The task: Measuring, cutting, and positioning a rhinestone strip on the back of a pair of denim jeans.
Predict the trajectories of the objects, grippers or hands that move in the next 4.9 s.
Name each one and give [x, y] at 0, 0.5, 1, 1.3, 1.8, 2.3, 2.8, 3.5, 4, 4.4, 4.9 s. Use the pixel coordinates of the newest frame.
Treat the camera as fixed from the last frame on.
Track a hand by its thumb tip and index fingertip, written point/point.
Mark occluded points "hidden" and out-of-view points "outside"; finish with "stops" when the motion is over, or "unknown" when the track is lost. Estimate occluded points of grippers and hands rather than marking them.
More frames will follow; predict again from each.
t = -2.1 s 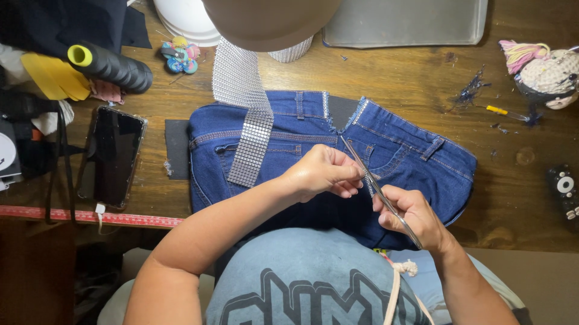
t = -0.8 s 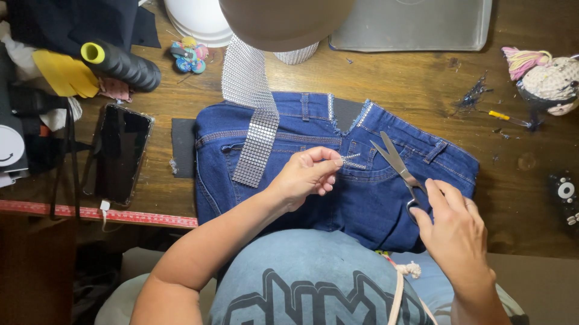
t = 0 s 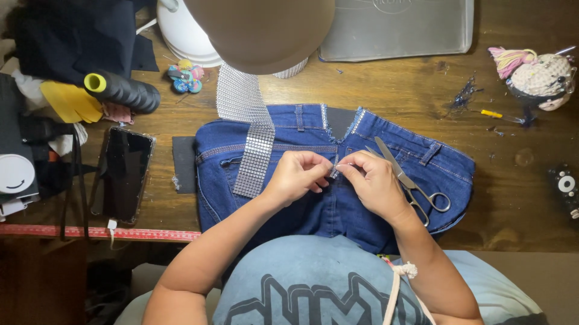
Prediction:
thin rhinestone strip piece: [336, 169] [337, 160] [340, 151] [343, 140] [338, 140] [339, 146] [338, 142] stops
left hand: [329, 167]/[331, 167] [330, 165]/[325, 146] [332, 154]/[329, 137] [332, 149]/[338, 145] [338, 148]/[333, 147] [336, 165]/[333, 149] [336, 166]/[338, 150] stops
right hand: [341, 164]/[338, 165] [345, 155]/[342, 156] [346, 147]/[352, 150] [346, 144]/[350, 146] [345, 141]/[347, 143] [343, 141]/[348, 142] [343, 142]/[347, 142] [346, 142]/[347, 141] [351, 146]/[353, 146] [348, 139]/[354, 139] [347, 140]/[355, 137]

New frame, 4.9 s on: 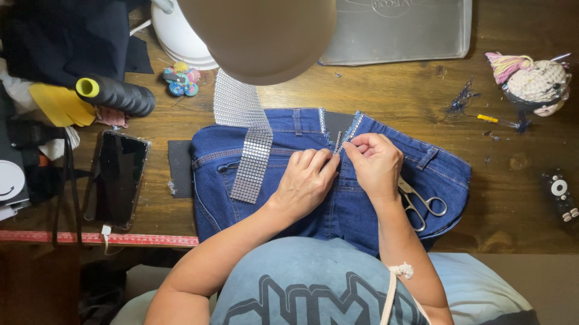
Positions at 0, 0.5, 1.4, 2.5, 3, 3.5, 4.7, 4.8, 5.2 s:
left hand: [335, 170]/[338, 156] [335, 168]/[339, 154] [334, 170]/[341, 154] [335, 172]/[341, 155] [335, 171]/[340, 154] [333, 171]/[340, 155] [345, 145]/[336, 149] [342, 146]/[336, 152] [331, 150]/[322, 155]
right hand: [346, 144]/[354, 142] [346, 146]/[350, 140] [357, 144]/[361, 140] [351, 145]/[355, 138] [356, 148]/[355, 142] [345, 164]/[344, 151] [344, 158]/[342, 154] [343, 158]/[343, 152] [342, 158]/[344, 149]

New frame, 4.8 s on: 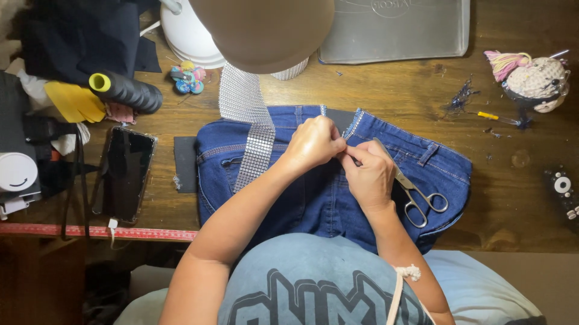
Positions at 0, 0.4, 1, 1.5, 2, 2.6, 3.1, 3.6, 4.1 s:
thin rhinestone strip piece: [345, 147] [337, 149] [335, 147] stops
left hand: [342, 141]/[336, 147] [331, 144]/[322, 150] [327, 147]/[327, 139] [328, 149]/[323, 135] [328, 148]/[324, 133] [327, 160]/[330, 146] [328, 163]/[331, 149] stops

